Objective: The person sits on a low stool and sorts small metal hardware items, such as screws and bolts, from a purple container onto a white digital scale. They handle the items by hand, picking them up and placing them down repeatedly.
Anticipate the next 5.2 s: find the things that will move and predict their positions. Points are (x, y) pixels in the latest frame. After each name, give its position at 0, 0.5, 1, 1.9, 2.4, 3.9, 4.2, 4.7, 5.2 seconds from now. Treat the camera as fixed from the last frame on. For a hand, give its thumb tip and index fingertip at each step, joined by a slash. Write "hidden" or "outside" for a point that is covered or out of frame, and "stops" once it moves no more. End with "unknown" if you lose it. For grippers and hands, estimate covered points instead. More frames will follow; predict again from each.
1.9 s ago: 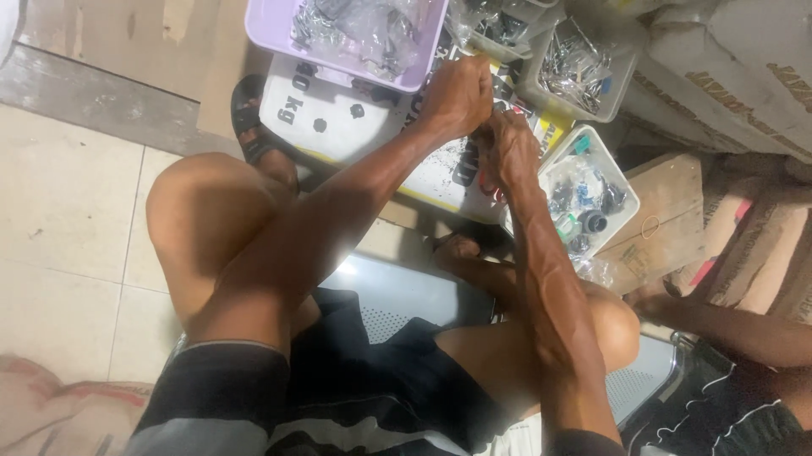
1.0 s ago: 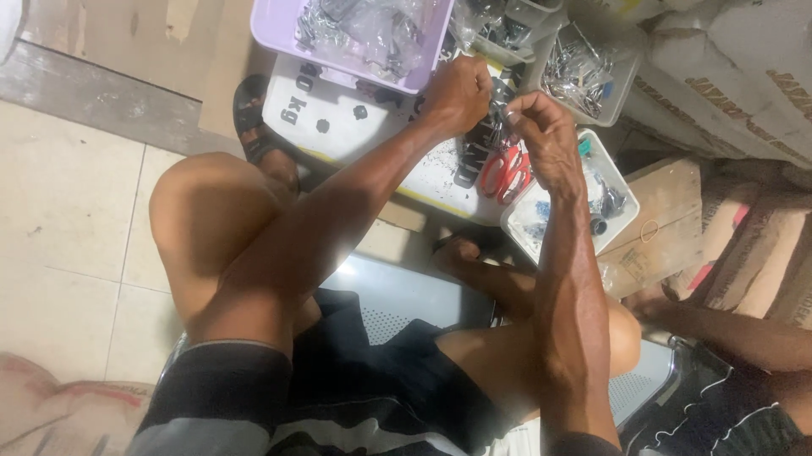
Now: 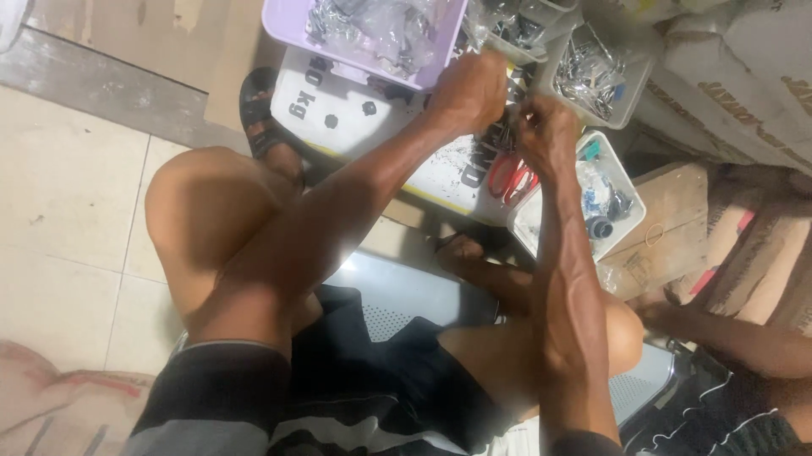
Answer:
small metal pin: hidden hidden (522, 128) (508, 93) hidden hidden hidden hidden hidden
small metal pin: hidden hidden hidden hidden hidden (499, 129) (500, 114) (500, 88) hidden
left hand: (489, 81)/(492, 111) (486, 137)/(483, 143) (492, 101)/(495, 121) (495, 95)/(498, 106) (493, 56)/(492, 69) (482, 107)/(489, 107) (492, 109)/(497, 114) (475, 98)/(480, 102) (468, 133)/(469, 140)
right hand: (523, 115)/(515, 122) (502, 151)/(507, 146) (531, 124)/(530, 126) (507, 100)/(516, 87) (483, 97)/(478, 102) (508, 139)/(503, 133) (501, 118)/(511, 111) (507, 96)/(509, 102) (506, 145)/(511, 141)

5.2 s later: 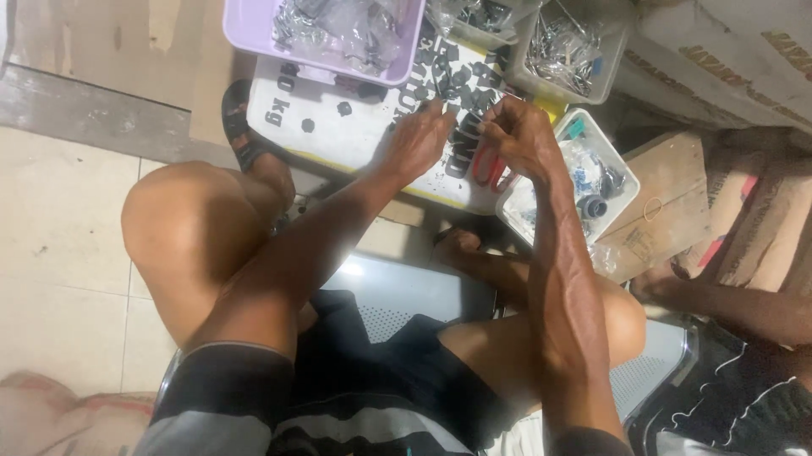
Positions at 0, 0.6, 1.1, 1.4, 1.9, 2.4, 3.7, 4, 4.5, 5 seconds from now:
small metal pin: hidden (490, 121) (499, 121) (505, 75) (500, 67) (495, 65) hidden hidden hidden hidden
small metal pin: hidden hidden hidden hidden hidden hidden hidden (472, 111) (478, 96) (465, 98)
left hand: (443, 121)/(446, 129) (454, 125)/(458, 129) (460, 127)/(456, 130) (466, 73)/(479, 57) (483, 40)/(484, 39) (489, 60)/(498, 73) (419, 109)/(419, 113) (421, 103)/(422, 107) (449, 99)/(456, 91) (450, 86)/(457, 82)
right hand: (482, 130)/(487, 126) (489, 127)/(490, 123) (500, 131)/(502, 127) (516, 98)/(524, 100) (512, 84)/(514, 88) (502, 67)/(505, 76) (471, 142)/(481, 134) (472, 123)/(476, 122) (475, 112)/(480, 78) (474, 118)/(471, 95)

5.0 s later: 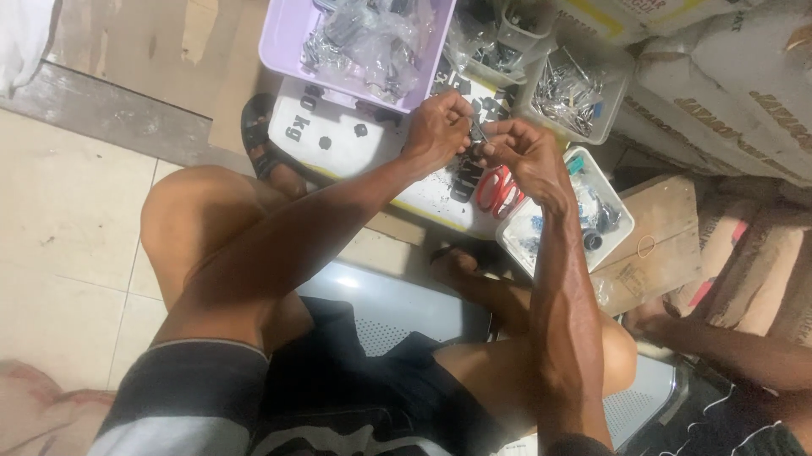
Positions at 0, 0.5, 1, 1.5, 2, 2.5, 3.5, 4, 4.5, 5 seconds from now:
small metal pin: hidden hidden hidden hidden (479, 132) (465, 143) hidden hidden hidden hidden
left hand: (465, 119)/(472, 115) (473, 119)/(480, 118) (435, 135)/(437, 123) (427, 124)/(430, 124) (446, 130)/(447, 136) (456, 132)/(461, 131) (449, 151)/(444, 146) (443, 143)/(450, 144) (463, 155)/(464, 162) (460, 144)/(462, 152)
right hand: (486, 149)/(485, 128) (487, 136)/(500, 133) (515, 148)/(503, 145) (507, 156)/(512, 151) (485, 143)/(482, 146) (473, 154)/(473, 157) (483, 143)/(487, 138) (521, 162)/(517, 158) (500, 167)/(507, 158) (499, 167)/(498, 166)

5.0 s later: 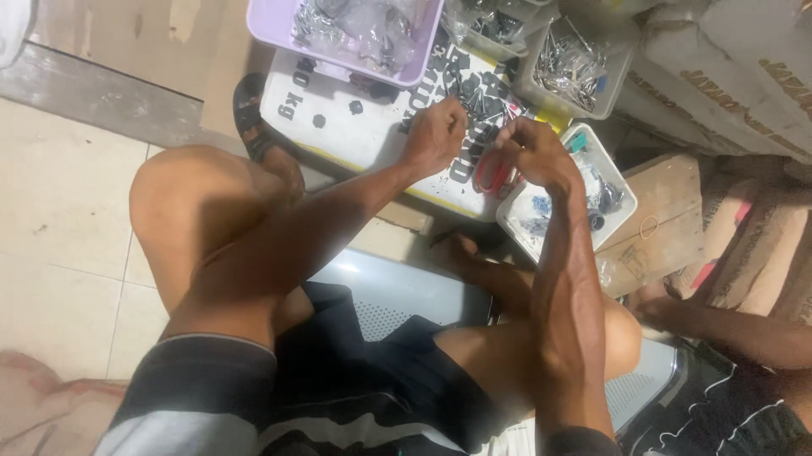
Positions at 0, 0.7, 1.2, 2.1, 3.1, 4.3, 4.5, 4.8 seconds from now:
small metal pin: (506, 122) (488, 120) (482, 114) hidden hidden hidden hidden hidden
left hand: (460, 120)/(462, 129) (459, 111)/(464, 118) (475, 110)/(483, 114) (443, 134)/(443, 140) (446, 124)/(455, 118) (443, 115)/(450, 119) (429, 113)/(434, 120) (430, 125)/(430, 138)
right hand: (500, 144)/(499, 143) (481, 139)/(481, 136) (485, 114)/(484, 113) (487, 152)/(487, 145) (473, 152)/(468, 139) (520, 113)/(511, 106) (499, 139)/(495, 112) (512, 128)/(506, 123)

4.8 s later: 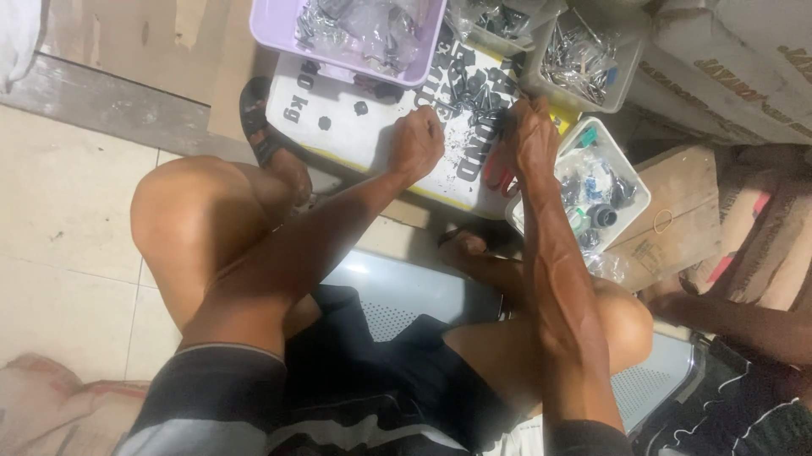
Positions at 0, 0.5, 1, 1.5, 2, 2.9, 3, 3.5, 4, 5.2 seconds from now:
small metal pin: hidden hidden (532, 130) (521, 138) (503, 131) (509, 108) (514, 116) (492, 112) (502, 94) hidden
small black washer: hidden hidden hidden hidden hidden (484, 107) (480, 104) (486, 105) (499, 94) hidden
left hand: (432, 124)/(433, 136) (423, 120)/(429, 125) (419, 126)/(433, 117) (414, 111)/(425, 106) (425, 120)/(428, 112) (484, 108)/(486, 107) (482, 105)/(479, 94) (484, 103)/(487, 107) (498, 97)/(505, 98) (435, 124)/(424, 124)
right hand: (516, 123)/(510, 119) (518, 138)/(513, 135) (526, 137)/(523, 132) (517, 140)/(513, 145) (509, 133)/(503, 139) (527, 105)/(528, 105) (526, 116)/(523, 112) (509, 120)/(505, 125) (507, 97)/(506, 95) (520, 136)/(514, 140)

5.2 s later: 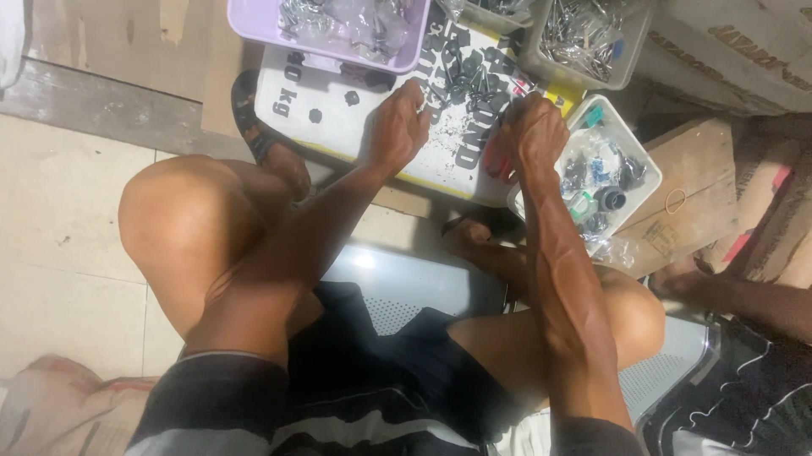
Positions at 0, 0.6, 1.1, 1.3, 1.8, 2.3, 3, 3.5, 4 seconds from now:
small metal pin: hidden hidden (550, 77) (568, 100) (526, 102) (507, 83) (510, 68) (499, 63) hidden
left hand: (428, 110)/(416, 111) (501, 126)/(498, 132) (501, 132)/(513, 113) (526, 85)/(530, 96) (498, 66)/(496, 67) (499, 63)/(504, 63) (493, 56)/(506, 67) (492, 59)/(501, 72) (458, 106)/(458, 102)
right hand: (520, 117)/(514, 121) (527, 105)/(533, 116) (554, 94)/(551, 107) (589, 84)/(578, 93) (534, 119)/(534, 134) (519, 105)/(520, 120) (519, 83)/(515, 97) (495, 69)/(503, 66) (515, 86)/(515, 78)

